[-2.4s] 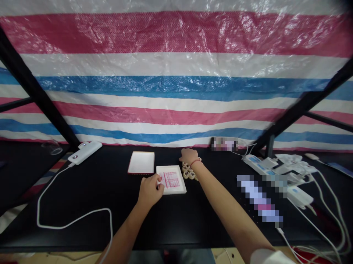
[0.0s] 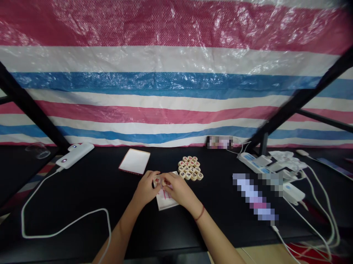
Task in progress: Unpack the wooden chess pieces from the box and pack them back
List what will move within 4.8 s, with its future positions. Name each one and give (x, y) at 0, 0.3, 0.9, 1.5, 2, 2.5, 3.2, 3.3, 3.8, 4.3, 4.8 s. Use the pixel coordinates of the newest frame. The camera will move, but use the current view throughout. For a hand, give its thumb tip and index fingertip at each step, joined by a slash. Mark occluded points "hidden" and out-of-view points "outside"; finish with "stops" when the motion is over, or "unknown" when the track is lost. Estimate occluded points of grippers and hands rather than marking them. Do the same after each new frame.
round wooden chess pieces: hidden hidden hidden hidden (172, 167) (164, 181) (165, 178) (164, 179) stops
left hand: (156, 184)/(161, 174) (157, 185)/(161, 173) (158, 184)/(163, 181) (157, 184)/(164, 177) (157, 185)/(162, 176) (164, 186)/(166, 177) (161, 184)/(163, 182) (161, 184)/(163, 179) (161, 184)/(163, 179) (161, 184)/(165, 179) (162, 185)/(165, 176)
right hand: (166, 186)/(158, 181) (162, 184)/(156, 185) (183, 157)/(183, 157) (182, 161)/(181, 156) (170, 170)/(165, 161) (171, 180)/(167, 180) (169, 181)/(165, 182) (169, 182)/(165, 185) (167, 184)/(162, 182) (183, 162)/(181, 161) (188, 157)/(187, 155)

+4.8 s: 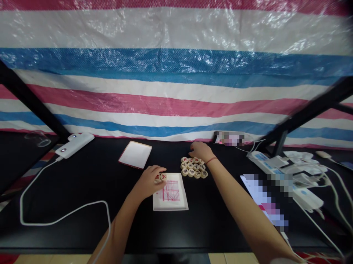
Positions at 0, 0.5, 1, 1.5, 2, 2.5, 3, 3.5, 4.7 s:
round wooden chess pieces: hidden (172, 168) (181, 167) (172, 177) (171, 176) (172, 179) (171, 180) (169, 178) hidden
round wooden chess pieces: hidden hidden hidden hidden hidden hidden hidden (176, 164) (183, 162)
left hand: (163, 181)/(167, 172) (169, 172)/(172, 165) (170, 179)/(169, 182) (167, 181)/(169, 174) (168, 181)/(170, 175) (170, 185)/(173, 178) (171, 187)/(173, 178) (171, 183)/(172, 176) (178, 183)/(178, 185)
right hand: (192, 153)/(192, 150) (174, 170)/(174, 165) (179, 168)/(178, 164) (174, 180)/(171, 178) (175, 179)/(172, 180) (203, 157)/(203, 154) (198, 155)/(197, 152) (176, 165)/(175, 159) (182, 161)/(181, 158)

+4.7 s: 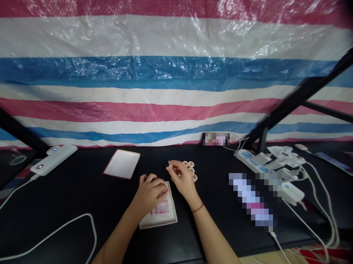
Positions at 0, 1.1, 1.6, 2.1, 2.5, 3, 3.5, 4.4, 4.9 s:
round wooden chess pieces: (170, 168) (163, 183) stops
round wooden chess pieces: hidden hidden hidden hidden hidden (142, 192) (159, 178) (145, 199) (148, 199)
left hand: (166, 191)/(166, 193) (153, 187)/(154, 182) (155, 186)/(155, 176) (134, 189)/(138, 190) (136, 189)/(139, 190) (140, 194)/(142, 181) (141, 196)/(141, 192) (137, 198)/(141, 194) (142, 202)/(147, 195)
right hand: (169, 167)/(168, 164) (164, 184)/(160, 183) (171, 166)/(170, 163) (171, 165)/(171, 163) (170, 164)/(167, 160) (139, 192)/(138, 182) (161, 174)/(160, 171) (146, 203)/(139, 198) (149, 205)/(144, 198)

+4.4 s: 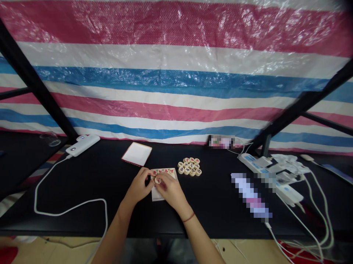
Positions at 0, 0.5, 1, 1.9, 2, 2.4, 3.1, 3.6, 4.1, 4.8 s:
round wooden chess pieces: hidden hidden hidden hidden hidden hidden (176, 163) (173, 175) (170, 181) (161, 180)
left hand: (150, 180)/(154, 177) (154, 184)/(159, 179) (156, 183)/(159, 179) (151, 181)/(155, 175) (151, 182)/(155, 177) (152, 182)/(157, 178) (157, 176)/(160, 167) (162, 181)/(165, 179) (160, 177)/(162, 169) (154, 175)/(161, 166)
right hand: (158, 184)/(153, 179) (161, 186)/(157, 180) (161, 185)/(159, 181) (158, 184)/(154, 180) (162, 181)/(159, 176) (183, 158)/(182, 157) (175, 159)/(174, 153) (175, 178)/(175, 173) (171, 184)/(167, 178) (163, 184)/(161, 181)

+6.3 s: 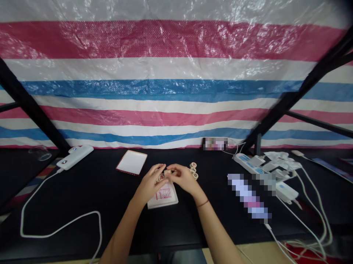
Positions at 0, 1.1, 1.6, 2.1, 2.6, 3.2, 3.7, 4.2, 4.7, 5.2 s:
round wooden chess pieces: (167, 173) (170, 177) (161, 184) (162, 183) (162, 183) hidden hidden hidden (163, 182) (162, 182)
round wooden chess pieces: hidden hidden hidden hidden hidden (169, 179) (180, 175) (175, 176) (169, 185) (168, 183)
left hand: (164, 180)/(165, 167) (160, 187)/(162, 182) (155, 185)/(159, 175) (157, 188)/(160, 175) (155, 187)/(161, 175) (164, 184)/(169, 176) (165, 184)/(166, 182) (167, 188)/(170, 180) (161, 186)/(164, 176) (160, 187)/(162, 175)
right hand: (166, 174)/(166, 169) (171, 178)/(168, 175) (165, 188)/(162, 185) (168, 180)/(166, 179) (191, 164)/(194, 162) (167, 179)/(167, 177) (182, 174)/(180, 175) (174, 177)/(176, 175) (169, 188)/(166, 185) (169, 186)/(167, 184)

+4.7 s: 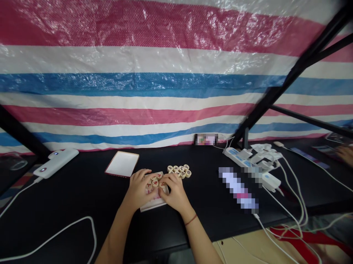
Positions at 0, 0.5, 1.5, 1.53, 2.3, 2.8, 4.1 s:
round wooden chess pieces: (162, 185) (162, 183) (163, 177) stops
round wooden chess pieces: hidden hidden hidden hidden (169, 166) (152, 183) (162, 191)
left hand: (154, 187)/(157, 176) (153, 188)/(154, 175) (153, 182)/(156, 168) (153, 183)/(155, 167) (132, 182)/(135, 173) (143, 187)/(146, 173) (146, 196)/(148, 196)
right hand: (162, 189)/(159, 185) (162, 186)/(160, 184) (172, 167)/(171, 163) (171, 167)/(170, 164) (165, 165)/(164, 163) (152, 182)/(151, 179) (159, 196)/(160, 190)

